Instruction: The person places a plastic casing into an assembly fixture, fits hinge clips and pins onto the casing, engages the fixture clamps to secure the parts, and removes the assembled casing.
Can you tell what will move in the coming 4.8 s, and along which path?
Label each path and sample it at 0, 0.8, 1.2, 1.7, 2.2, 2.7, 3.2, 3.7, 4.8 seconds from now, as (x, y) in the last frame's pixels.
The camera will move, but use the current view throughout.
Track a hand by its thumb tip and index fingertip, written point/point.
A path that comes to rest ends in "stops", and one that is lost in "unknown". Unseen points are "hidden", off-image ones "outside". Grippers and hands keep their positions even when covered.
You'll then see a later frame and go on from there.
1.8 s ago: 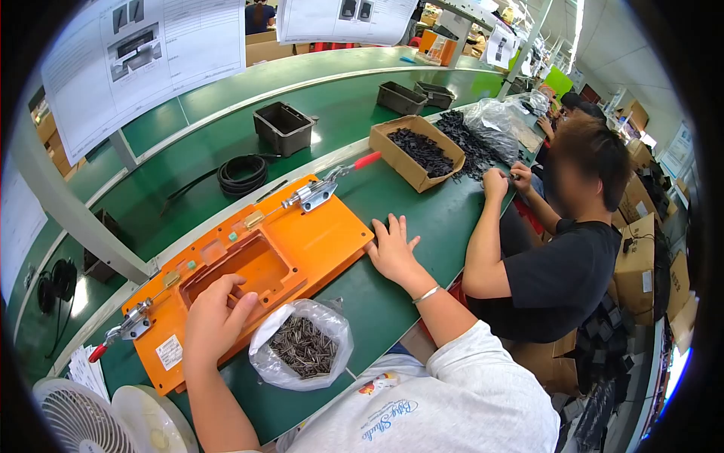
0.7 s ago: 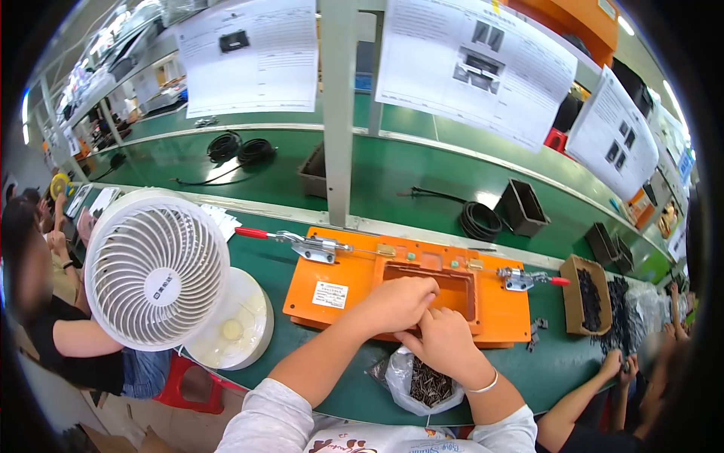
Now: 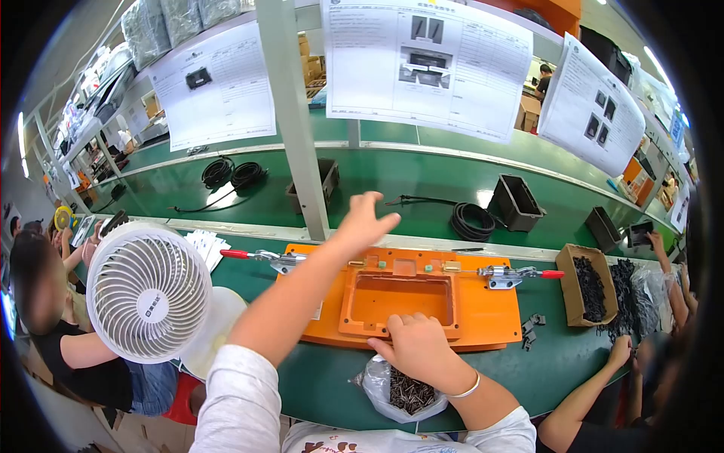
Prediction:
dark grey plastic casing: (316, 185) (365, 187) (414, 261) (407, 295) (410, 300) (401, 297) stops
small grey hinge clip: hidden hidden hidden hidden (542, 318) (424, 327) (416, 300) (422, 291) (439, 261)
small grey hinge clip: hidden hidden hidden hidden hidden (401, 319) (385, 295) (381, 294) hidden
left hand: (396, 218)/(376, 196) (372, 193)/(358, 190) (378, 295)/(364, 291) (353, 326)/(354, 316) (372, 327)/(380, 307) (399, 321)/(420, 314) (381, 295)/(384, 278) (376, 294)/(384, 280) (387, 305)/(391, 299)
right hand: (373, 344)/(397, 334) (373, 342)/(397, 334) (472, 305)/(489, 291) (540, 317)/(553, 312) (535, 317)/(546, 311) (416, 327)/(421, 315) (426, 300)/(421, 276) (430, 287)/(433, 278) (440, 257)/(441, 253)

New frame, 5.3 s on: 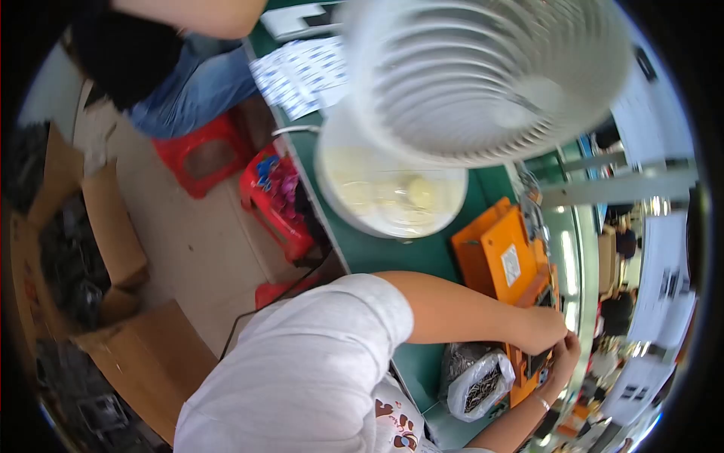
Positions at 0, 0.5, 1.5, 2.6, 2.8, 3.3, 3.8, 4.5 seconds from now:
left hand: (538, 343)/(542, 340) (549, 348)/(549, 346) (554, 348)/(552, 348) (421, 399)/(427, 405) (321, 320)/(332, 329) (335, 211)/(314, 183) (326, 206)/(305, 174) (322, 203)/(298, 177)
right hand: (557, 333)/(558, 329) (569, 327)/(572, 320) (586, 319)/(589, 314) (561, 334)/(562, 330) stops

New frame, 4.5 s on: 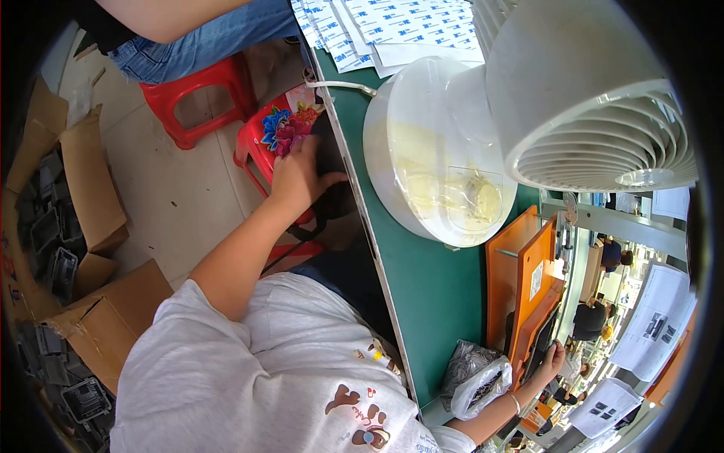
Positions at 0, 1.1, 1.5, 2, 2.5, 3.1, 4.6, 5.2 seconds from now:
small grey hinge clip: hidden hidden hidden hidden hidden (540, 349) (560, 308) (560, 308)
left hand: (341, 176)/(315, 141) (340, 177)/(315, 141) (340, 176)/(316, 141) (336, 178)/(318, 145) (326, 264)/(333, 256) (528, 362)/(559, 343) (541, 330)/(549, 315) (543, 328)/(550, 315)
right hand: (553, 345)/(553, 342) (553, 346)/(554, 342) (553, 345)/(553, 341) (552, 344)/(553, 341) (549, 344)/(551, 342) (547, 339)/(548, 338) (566, 305)/(566, 305) (563, 305)/(571, 304)

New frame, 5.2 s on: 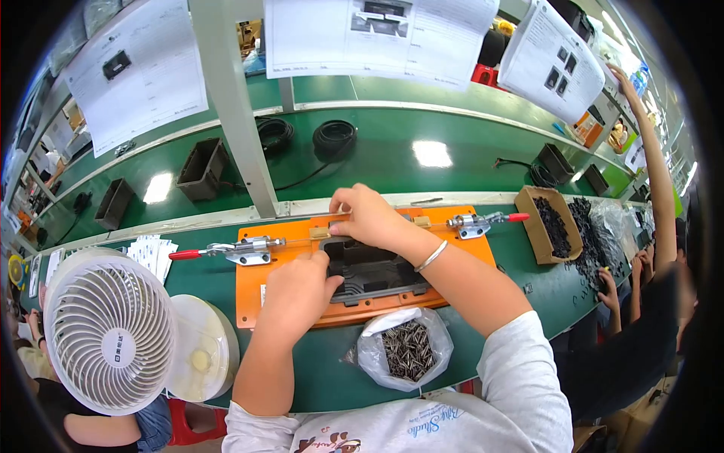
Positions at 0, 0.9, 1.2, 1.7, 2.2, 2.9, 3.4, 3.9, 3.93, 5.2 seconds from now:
red-handled toggle clamp: (490, 221) (490, 221) (490, 221) (490, 221) (490, 221) (485, 218) (494, 218) (507, 221) stops
red-handled toggle clamp: (223, 250) (223, 250) (223, 250) (223, 250) (223, 250) (223, 250) (223, 250) (223, 250) (222, 249) (203, 248)
left hand: (334, 280)/(319, 271) (396, 355)/(399, 350) (344, 266)/(345, 260) (318, 238)/(317, 233) (313, 234)/(317, 220) (405, 237)/(395, 208) (405, 237)/(394, 205) (218, 247)/(210, 243) (207, 251)/(197, 248) (253, 237)/(239, 230)
right hand: (333, 225)/(338, 206) (429, 345)/(431, 339) (435, 226)/(436, 222) (432, 227)/(433, 208) (461, 216)/(464, 200) (529, 198)/(513, 200) (441, 211)/(441, 198) (422, 208)/(430, 175) (393, 227)/(396, 190) (416, 260)/(438, 242)

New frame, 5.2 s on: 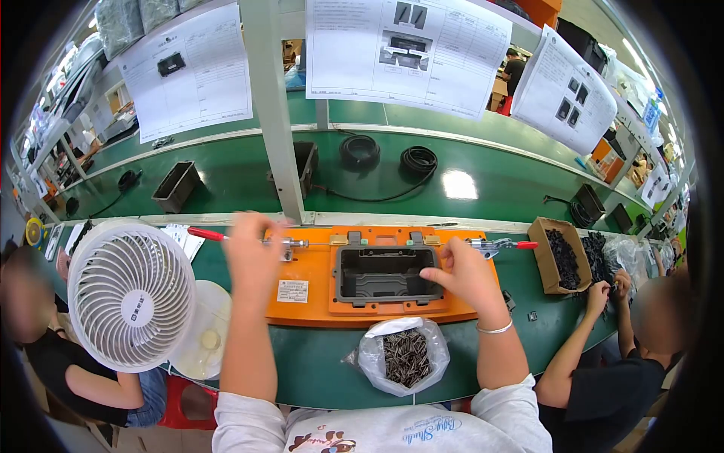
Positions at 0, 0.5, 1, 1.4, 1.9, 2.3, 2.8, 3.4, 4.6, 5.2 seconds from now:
dark grey plastic casing: (387, 274) (398, 267) (399, 267) (393, 265) (438, 177) (448, 185) stops
dark grey plastic casing: (299, 168) (299, 168) (299, 168) (299, 168) (299, 168) (299, 168) (308, 173) (395, 248) (416, 271) (397, 275)
small grey hinge clip: (416, 237) (442, 207) (452, 216) (432, 222) hidden hidden hidden hidden hidden hidden
small grey hinge clip: hidden hidden hidden hidden hidden hidden hidden hidden (510, 297) (403, 244)
red-handled toggle clamp: (232, 239) (247, 244) stops
left hand: (280, 233)/(268, 226) (371, 285)/(344, 291) (346, 269)/(323, 268) (354, 257)/(334, 256) (332, 262)/(321, 247) (332, 269)/(323, 245) (328, 272)/(322, 242) (313, 250)/(313, 233) (384, 289)/(383, 266) (386, 267)/(385, 237)
right hand: (424, 273)/(445, 259) (444, 247)/(445, 246) (452, 267)/(470, 271) (444, 269)/(475, 281) (459, 166)/(458, 182) (370, 196)/(373, 182) (339, 191)/(341, 189) (345, 276)/(353, 268) (509, 304)/(510, 294) (402, 259)/(406, 240)

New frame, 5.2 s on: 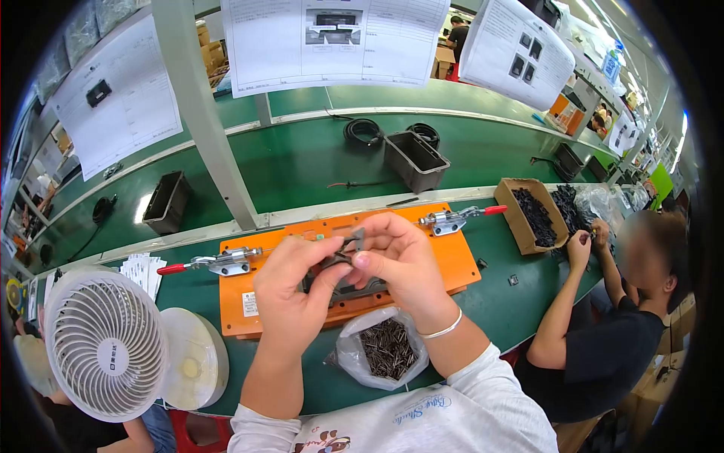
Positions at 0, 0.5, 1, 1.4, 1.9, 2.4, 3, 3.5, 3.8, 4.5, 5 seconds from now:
small grey hinge clip: (355, 239) (383, 222) (377, 225) stops
small grey hinge clip: (335, 259) (333, 249) (337, 248) (337, 247) (337, 249) (340, 249) (286, 229) (299, 232) hidden hidden hidden
left hand: (342, 266)/(333, 236) (339, 251)/(333, 235) (347, 253)/(340, 240) (345, 251)/(340, 240) (344, 254)/(340, 242) (348, 256)/(344, 243) (296, 231)/(290, 219) (302, 232)/(304, 225) (308, 228)/(310, 223) (307, 229)/(307, 226) (341, 255)/(338, 245)
right hand: (358, 255)/(359, 232) (380, 230)/(395, 216) (376, 216)/(376, 210) (374, 220)/(375, 213) (371, 243)/(357, 224) (392, 414)/(386, 401) (452, 404)/(450, 405) (450, 385)/(456, 389) (469, 360)/(489, 365) (459, 364)/(459, 338) (462, 354)/(455, 306)

